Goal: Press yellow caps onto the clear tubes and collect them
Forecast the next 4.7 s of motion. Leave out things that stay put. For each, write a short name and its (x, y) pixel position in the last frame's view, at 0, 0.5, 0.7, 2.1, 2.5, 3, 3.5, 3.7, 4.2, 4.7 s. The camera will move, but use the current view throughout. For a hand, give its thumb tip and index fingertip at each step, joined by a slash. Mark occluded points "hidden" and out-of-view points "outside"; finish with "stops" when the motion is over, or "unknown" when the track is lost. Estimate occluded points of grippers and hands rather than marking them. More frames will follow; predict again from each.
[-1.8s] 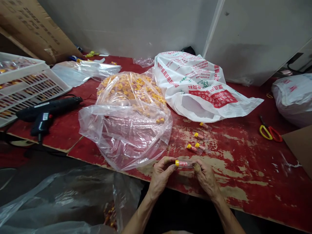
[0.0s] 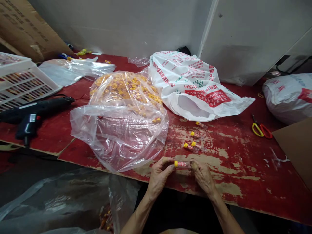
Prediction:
clear tube with yellow cap: (183, 164) (182, 167) (182, 166) (185, 156) (181, 155) (183, 153) stops
yellow cap with red insert: hidden hidden hidden hidden hidden (147, 134) (158, 150) (162, 151) (162, 151) (176, 156)
clear plastic tube: hidden hidden hidden hidden hidden hidden hidden hidden (186, 111) (190, 156)
left hand: (175, 165)/(175, 161) (175, 165)/(175, 162) (175, 165)/(175, 160) (143, 143)/(145, 140) (155, 123)/(155, 124) (149, 137)/(146, 136) (158, 152)/(154, 149) (162, 153)/(158, 151) (161, 153)/(157, 150) (173, 159)/(171, 154)
right hand: (191, 162)/(191, 171) (191, 163)/(187, 165) (187, 170)/(186, 165) (191, 159)/(191, 156) (194, 158)/(192, 152) (184, 106)/(183, 108) (182, 112)/(183, 110) (183, 110)/(185, 109) (189, 115)/(187, 113) (197, 160)/(190, 151)

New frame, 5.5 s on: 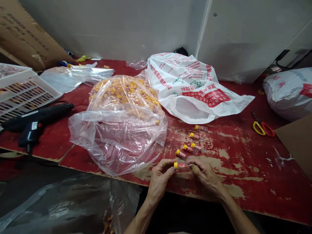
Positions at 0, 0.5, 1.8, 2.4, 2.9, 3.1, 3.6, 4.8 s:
yellow cap with red insert: (179, 166) (178, 166) (179, 166) (180, 166) (180, 167) (181, 167) (180, 167) (192, 140)
clear plastic tube: (186, 166) (185, 166) (186, 166) (187, 167) (186, 167) (186, 167) (185, 167) (196, 142)
right hand: (190, 165)/(185, 164) (188, 168)/(186, 165) (190, 167)/(187, 165) (192, 166)/(189, 167) (191, 167)/(188, 167) (192, 165)/(190, 168) (190, 167)/(188, 168) (195, 121)/(193, 120)

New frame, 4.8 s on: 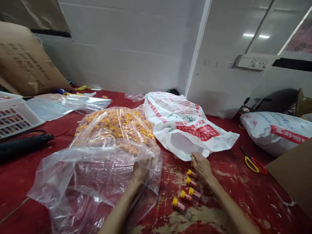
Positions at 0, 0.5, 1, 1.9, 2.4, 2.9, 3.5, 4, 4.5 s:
yellow cap with red insert: hidden (137, 199) (150, 209) (185, 225) (180, 227) stops
clear plastic tube: hidden hidden (192, 143) (197, 220) (188, 224) (188, 222) (189, 223) (187, 225) (189, 223)
right hand: (193, 157)/(190, 155) (191, 142)/(191, 143) (190, 147)/(190, 145) (200, 226)/(197, 215) (191, 221)/(193, 229) (194, 223)/(191, 220) (197, 216)/(194, 227) (192, 223)/(191, 226) (195, 218)/(194, 228)

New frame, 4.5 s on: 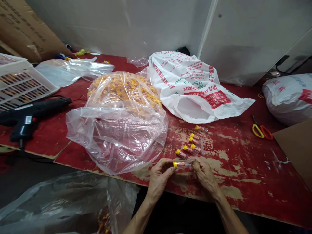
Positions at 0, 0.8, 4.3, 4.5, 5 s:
yellow cap with red insert: (178, 164) (178, 165) (198, 132) stops
clear plastic tube: (186, 164) (185, 165) (201, 134) stops
yellow cap with red insert: hidden hidden (148, 134) (153, 138) (186, 164)
clear plastic tube: hidden hidden (190, 109) (187, 128) (195, 164)
left hand: (175, 167)/(174, 163) (176, 167)/(175, 163) (146, 138)/(145, 134) (153, 143)/(151, 138) (183, 167)/(182, 159)
right hand: (191, 161)/(190, 167) (189, 163)/(187, 164) (185, 111)/(185, 109) (190, 130)/(186, 127) (192, 165)/(189, 162)

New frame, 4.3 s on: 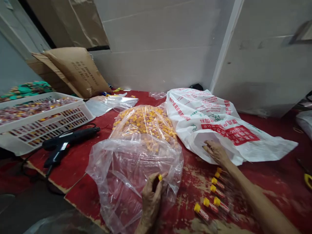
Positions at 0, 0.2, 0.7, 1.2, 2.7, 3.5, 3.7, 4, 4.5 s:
yellow cap with red insert: (162, 176) (168, 184) (209, 233) outside outside outside outside outside (199, 219)
clear plastic tube: (209, 145) (208, 173) outside outside outside outside outside outside (208, 226)
left hand: (160, 182)/(160, 176) (169, 193)/(167, 186) outside/(209, 229) outside outside outside outside outside (196, 232)/(200, 224)
right hand: (204, 146)/(203, 144) (214, 179)/(207, 172) outside outside/(219, 231) outside outside outside outside outside/(215, 232)

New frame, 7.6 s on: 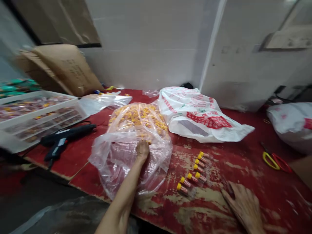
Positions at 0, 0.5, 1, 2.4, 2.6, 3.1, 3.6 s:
yellow cap with red insert: hidden (146, 159) (192, 196) (194, 205) stops
clear plastic tube: (227, 186) (219, 173) (209, 196) (205, 207) (204, 206) (201, 204) (200, 205)
left hand: (145, 142)/(146, 143) (149, 163)/(144, 160) (191, 199)/(187, 193) (191, 208)/(191, 200) (192, 208)/(192, 200) (191, 207)/(190, 199) (190, 208)/(189, 200)
right hand: (225, 190)/(225, 184) (221, 176)/(220, 168) (215, 198)/(212, 190) (199, 210)/(197, 203) (198, 208)/(198, 203) (202, 205)/(199, 198) (204, 204)/(203, 209)

